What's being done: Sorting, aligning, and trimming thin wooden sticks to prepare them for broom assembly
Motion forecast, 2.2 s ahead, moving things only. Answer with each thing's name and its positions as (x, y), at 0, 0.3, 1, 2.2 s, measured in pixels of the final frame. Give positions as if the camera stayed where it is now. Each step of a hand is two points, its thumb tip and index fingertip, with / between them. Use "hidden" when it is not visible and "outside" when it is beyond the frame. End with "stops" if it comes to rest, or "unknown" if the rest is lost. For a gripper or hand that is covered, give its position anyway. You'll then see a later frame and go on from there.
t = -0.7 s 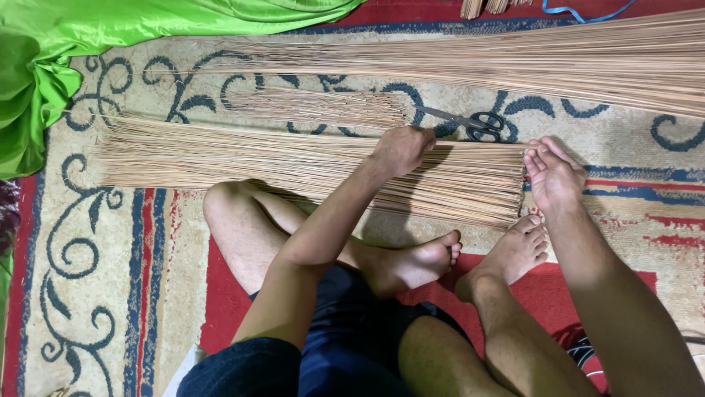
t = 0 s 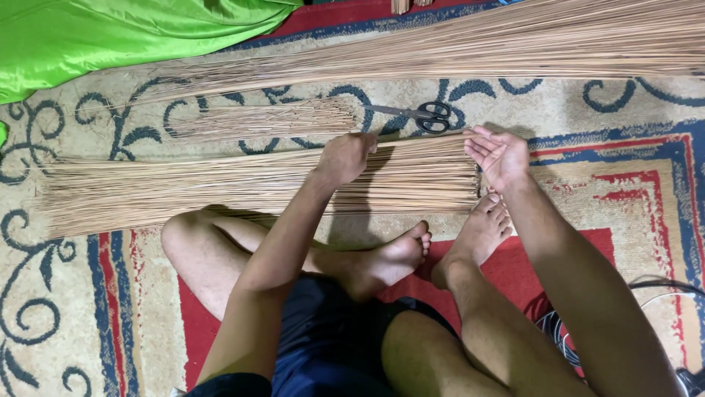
left hand: (363, 150)/(369, 157) (365, 167)/(370, 172) (377, 181)/(369, 177) (309, 98)/(305, 95)
right hand: (492, 135)/(476, 126) (474, 158)/(469, 150) (471, 176)/(467, 170) (357, 83)/(359, 80)

